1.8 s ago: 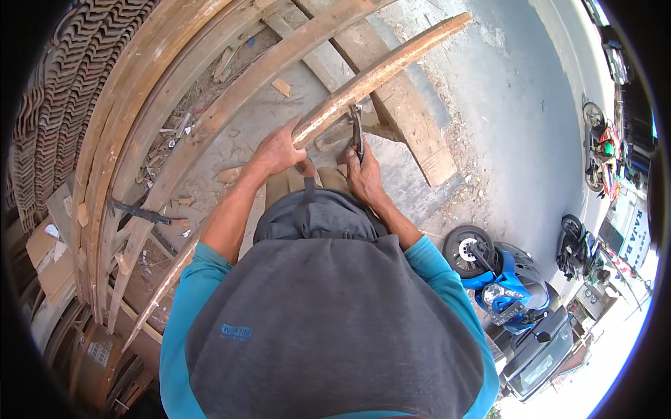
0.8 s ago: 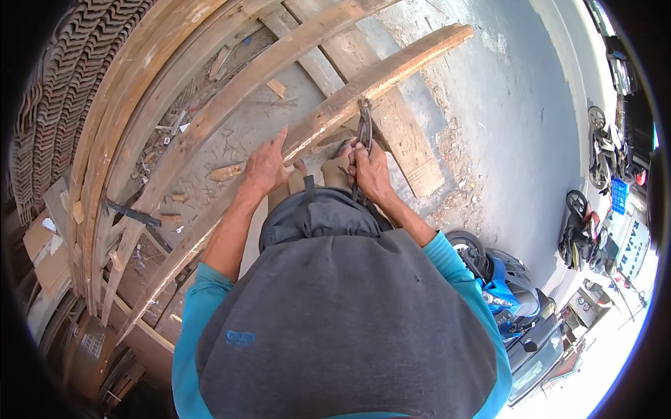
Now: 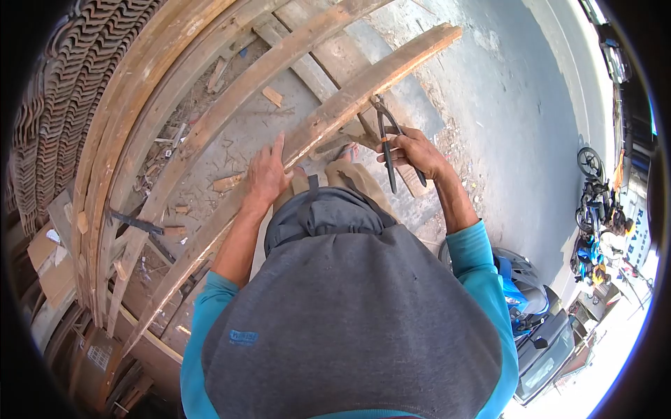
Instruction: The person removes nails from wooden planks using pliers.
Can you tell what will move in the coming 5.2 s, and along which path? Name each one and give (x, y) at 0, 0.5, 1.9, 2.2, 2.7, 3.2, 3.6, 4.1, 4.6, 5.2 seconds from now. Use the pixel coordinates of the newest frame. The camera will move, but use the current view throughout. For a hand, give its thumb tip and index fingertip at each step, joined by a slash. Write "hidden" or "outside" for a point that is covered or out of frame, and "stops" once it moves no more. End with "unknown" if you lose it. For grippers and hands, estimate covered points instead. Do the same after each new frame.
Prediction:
long wooden plank with white paint marks: (283, 153) (281, 154) (282, 152) (275, 157) (277, 157) (284, 154) (285, 153) (279, 159) (277, 166) (280, 166)
black metal pincer pliers: (392, 137) (389, 137) (414, 120) (366, 130) (395, 133) (416, 119) (400, 122) (371, 140) (404, 131) (436, 111)
left hand: (291, 172)/(280, 133) (287, 175)/(281, 133) (289, 175)/(280, 132) (284, 169)/(277, 131) (287, 170)/(279, 131) (289, 172)/(282, 132) (286, 173)/(282, 132) (285, 176)/(279, 134) (269, 193)/(263, 155) (271, 199)/(261, 157)
right hand: (396, 138)/(385, 133) (382, 134)/(377, 139) (412, 121)/(400, 124) (357, 138)/(355, 144) (397, 136)/(384, 130) (422, 118)/(407, 112) (394, 117)/(389, 126) (363, 152)/(359, 149) (407, 147)/(398, 134) (445, 119)/(430, 109)

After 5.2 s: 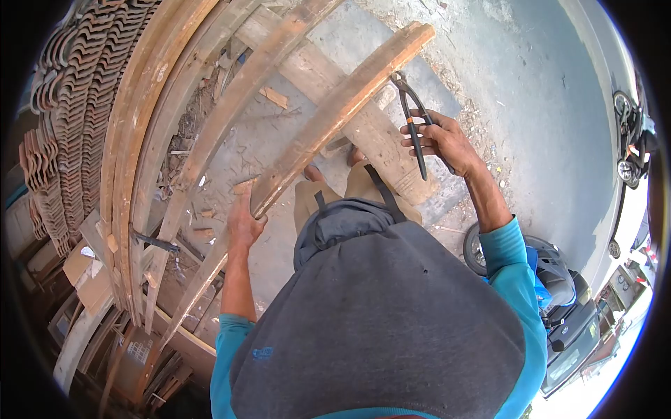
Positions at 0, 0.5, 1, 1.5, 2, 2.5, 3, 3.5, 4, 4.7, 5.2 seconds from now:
long wooden plank with white paint marks: (268, 188) (269, 187) (268, 183) (271, 184) (273, 183) (270, 180) (270, 177) (269, 180) (224, 228) (224, 228) (211, 257)
black metal pincer pliers: (416, 119) (430, 104) (356, 129) (443, 97) (458, 84) (411, 87) (343, 144) (306, 179) (288, 205) (312, 266) (263, 279)
left hand: (264, 219)/(248, 183) (264, 218)/(248, 184) (262, 216)/(248, 180) (264, 219)/(249, 183) (266, 219)/(249, 186) (264, 218)/(249, 181) (251, 215)/(251, 183) (247, 211)/(238, 185) (242, 274)/(239, 266) (229, 300)/(224, 294) (186, 310)/(168, 302)
right hand: (425, 130)/(411, 116) (438, 111)/(419, 109) (358, 144)/(356, 144) (449, 104)/(439, 94) (466, 88)/(452, 85) (404, 87)/(397, 92) (341, 153)/(337, 152) (302, 190)/(301, 189) (283, 212)/(286, 208) (309, 270)/(309, 263) (262, 285)/(262, 278)

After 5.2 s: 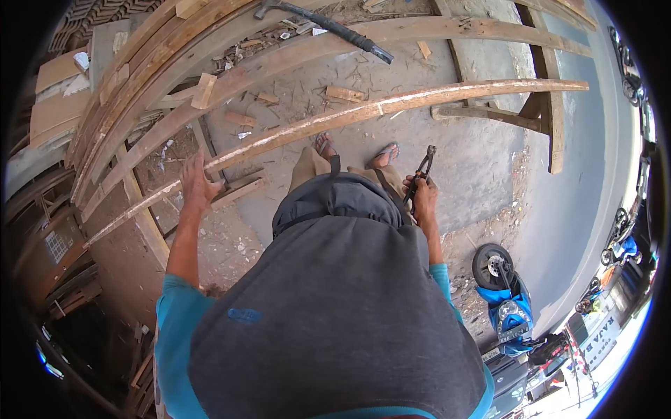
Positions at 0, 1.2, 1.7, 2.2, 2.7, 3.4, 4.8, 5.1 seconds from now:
long wooden plank with white paint marks: (335, 118) (303, 132) (275, 127) (273, 141) (323, 109) (294, 113) (215, 160) (217, 181)
black metal pincer pliers: (421, 174) (366, 197) (331, 259) (270, 234) (306, 252) (290, 277) (214, 267) (188, 265)
left hand: (220, 180)/(200, 149) (237, 177)/(217, 147) (163, 206)/(149, 182) (162, 204)/(156, 193) (165, 202)/(155, 187) (163, 205)/(155, 188) (154, 224)/(149, 205) (161, 230)/(154, 215)
right hand: (418, 180)/(415, 174) (363, 204)/(363, 196) (327, 264)/(329, 254) (265, 247)/(269, 234) (302, 256)/(301, 249) (288, 273)/(286, 270) (213, 277)/(217, 265) (188, 274)/(191, 262)

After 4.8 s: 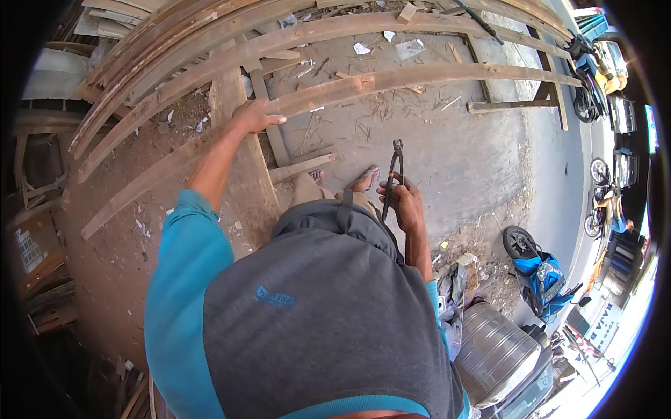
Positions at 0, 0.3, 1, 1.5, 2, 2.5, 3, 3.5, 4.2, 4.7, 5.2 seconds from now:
long wooden plank with white paint marks: (362, 84) (354, 108) (337, 120) (333, 121) (350, 113) (350, 110) (349, 114) (349, 116) (346, 118) (352, 113) (362, 112)
black metal pincer pliers: (395, 174) (373, 160) (333, 164) (333, 163) (319, 157) (366, 163) (347, 159) (355, 158) (362, 150) (401, 152) (378, 150)
left hand: (284, 124)/(269, 107) (281, 142)/(276, 120) (278, 148)/(284, 121) (277, 140)/(284, 121) (277, 141)/(284, 116) (280, 141)/(281, 120) (281, 149)/(284, 121) stops
right hand: (397, 186)/(392, 176) (377, 172)/(369, 163) (336, 173)/(328, 166) (336, 168)/(322, 167) (312, 167)/(310, 173) (367, 173)/(360, 169) (353, 166)/(342, 160) (357, 163)/(351, 165) (367, 162)/(372, 167) (409, 165)/(406, 155) (383, 157)/(370, 153)

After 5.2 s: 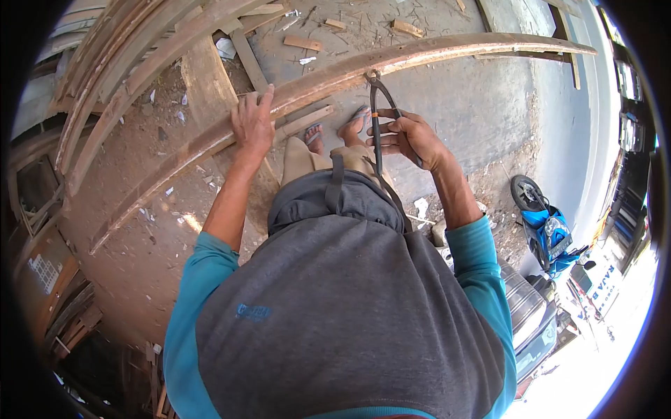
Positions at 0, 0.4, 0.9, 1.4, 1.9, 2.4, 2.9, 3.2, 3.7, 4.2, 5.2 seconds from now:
long wooden plank with white paint marks: (362, 67) (361, 68) (364, 63) (364, 64) (365, 62) (367, 67) (362, 70) (360, 72) (364, 59) (372, 63) (376, 64)
black metal pincer pliers: (386, 114) (393, 112) (360, 106) (382, 118) (372, 112) (387, 116) (390, 117) (392, 118) (370, 113) (413, 112) (406, 110)
right hand: (392, 123)/(376, 117) (396, 116)/(373, 114) (358, 123)/(360, 125) (386, 126)/(373, 124) (368, 126)/(362, 129) (392, 126)/(378, 117) (399, 122)/(383, 116) (393, 121)/(378, 123) (367, 128)/(363, 129) (417, 114)/(404, 109) (409, 112)/(397, 113)

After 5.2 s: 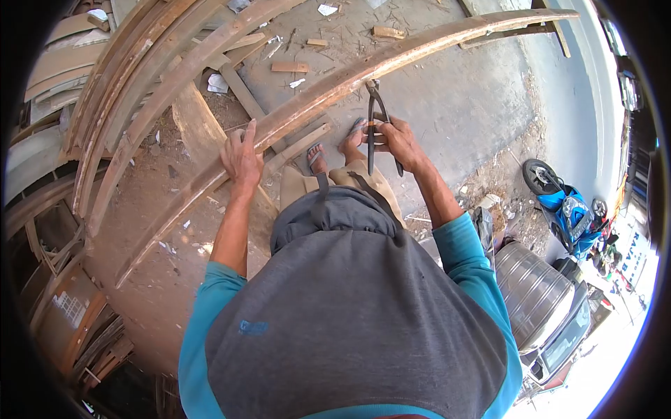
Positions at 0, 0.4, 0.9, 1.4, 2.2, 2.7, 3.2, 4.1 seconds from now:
long wooden plank with white paint marks: (346, 81) (344, 81) (354, 79) (370, 59) (385, 50) (369, 60) (352, 74) (336, 84)
black metal pincer pliers: (379, 122) (401, 110) (388, 113) (379, 116) (426, 83) (417, 95) (365, 126) (352, 119)
left hand: (257, 154)/(254, 122) (258, 156)/(254, 122) (260, 160)/(254, 124) (272, 140)/(256, 103) (340, 73)/(314, 85) (327, 103)/(308, 92) (313, 112)/(302, 92) (310, 109)/(300, 91)
right hand: (381, 123)/(372, 125) (404, 107)/(389, 109) (388, 108)/(375, 116) (376, 136)/(372, 136) (434, 92)/(422, 80) (427, 105)/(412, 94) (369, 134)/(359, 134) (354, 136)/(362, 113)

